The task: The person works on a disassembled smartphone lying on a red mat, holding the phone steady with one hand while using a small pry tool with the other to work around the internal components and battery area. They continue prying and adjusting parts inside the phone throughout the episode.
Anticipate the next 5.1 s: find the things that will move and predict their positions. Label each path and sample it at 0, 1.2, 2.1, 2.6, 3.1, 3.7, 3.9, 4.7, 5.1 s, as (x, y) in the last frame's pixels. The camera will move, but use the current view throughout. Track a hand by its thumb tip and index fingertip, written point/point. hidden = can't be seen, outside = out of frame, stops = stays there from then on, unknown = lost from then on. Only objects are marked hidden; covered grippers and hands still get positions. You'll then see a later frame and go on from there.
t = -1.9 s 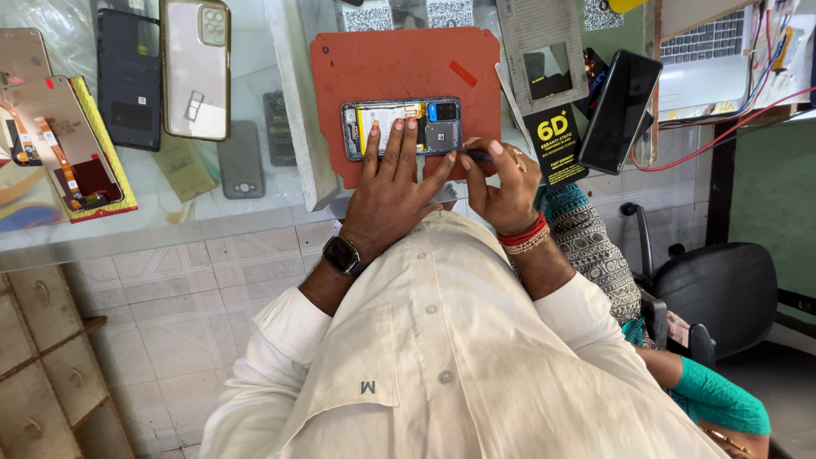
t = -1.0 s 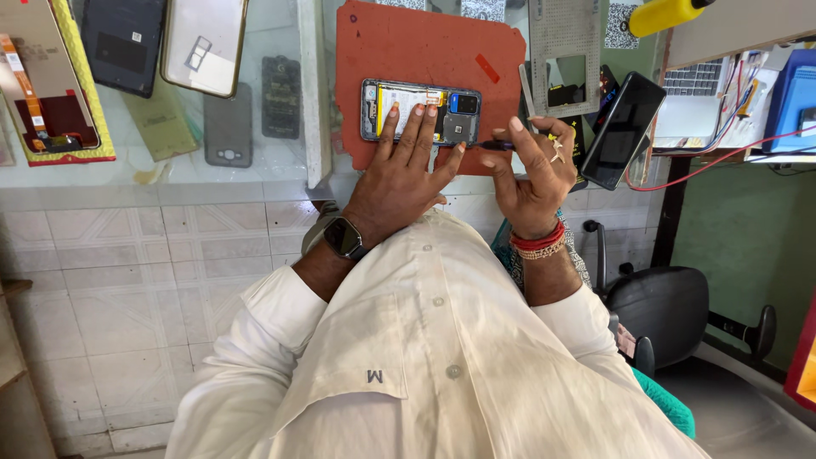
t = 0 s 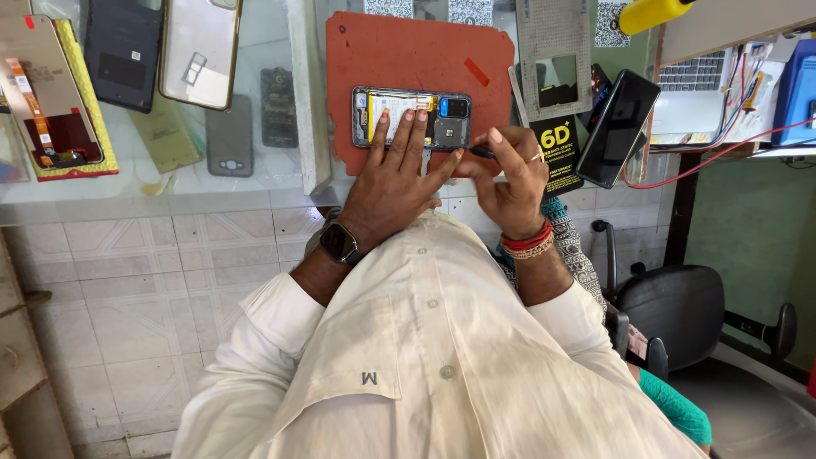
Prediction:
small dark precision screwdriver: (485, 152) (487, 127) (421, 125) (415, 90) (415, 90) (418, 84) (417, 88) (387, 91) (404, 61)
left hand: (440, 205)/(461, 146) (446, 194)/(445, 131) (441, 174)/(437, 143) (442, 177)/(441, 146) (447, 186)/(443, 144) (444, 176)/(443, 144) (444, 178)/(443, 144) (450, 193)/(452, 147) (451, 182)/(450, 134)
right hand: (467, 158)/(492, 129) (469, 133)/(527, 95) (417, 127)/(440, 88) (411, 94)/(430, 46) (410, 93)/(427, 48) (413, 89)/(430, 42) (412, 92)/(430, 44) (386, 97)/(382, 87) (396, 73)/(403, 64)

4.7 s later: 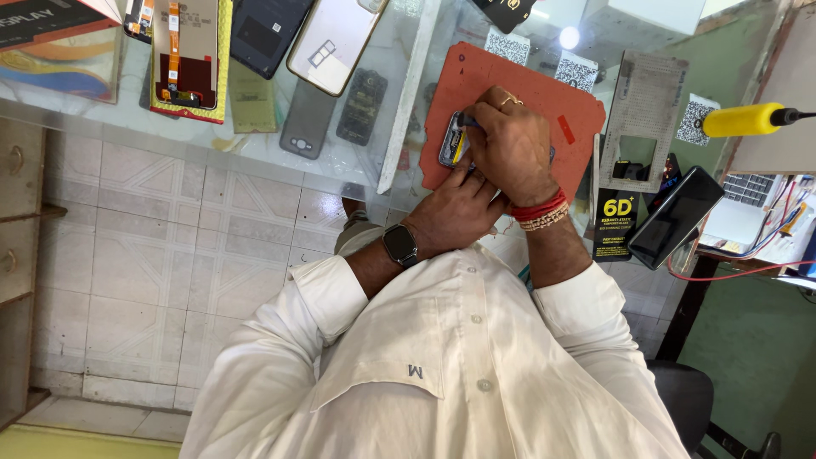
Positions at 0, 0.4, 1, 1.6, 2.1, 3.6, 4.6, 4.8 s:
small dark precision screwdriver: (471, 121) (493, 99) (491, 106) (493, 106) (488, 117) (508, 108) (499, 108) (486, 108)
left hand: (493, 229)/(509, 188) (498, 220)/(512, 176) (501, 218)/(513, 181) (504, 211)/(514, 180) (502, 219)/(512, 183) (494, 226)/(503, 189) (501, 211)/(512, 179) (501, 211)/(515, 178)
right hand: (468, 126)/(468, 116) (482, 107)/(492, 101) (477, 113)/(485, 111) (480, 114)/(491, 112) (488, 118)/(481, 112) (500, 112)/(530, 75) (484, 109)/(498, 75) (487, 97)/(489, 56)

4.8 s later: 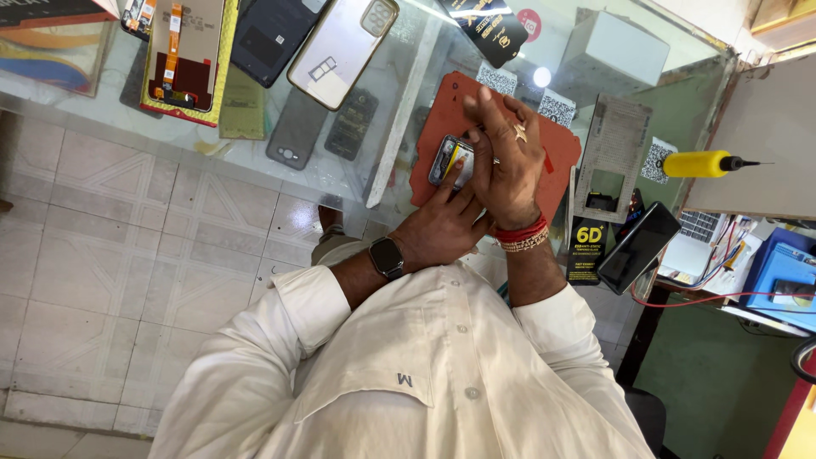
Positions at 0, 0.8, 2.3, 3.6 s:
small dark precision screwdriver: (474, 134) (474, 127) hidden (582, 210)
left hand: (481, 233)/(495, 202) (476, 243)/(493, 203) (458, 261)/(470, 218) (438, 263)/(484, 195)
right hand: (475, 124)/(481, 87) (485, 125)/(493, 82) (456, 142)/(462, 96) (583, 210)/(589, 222)

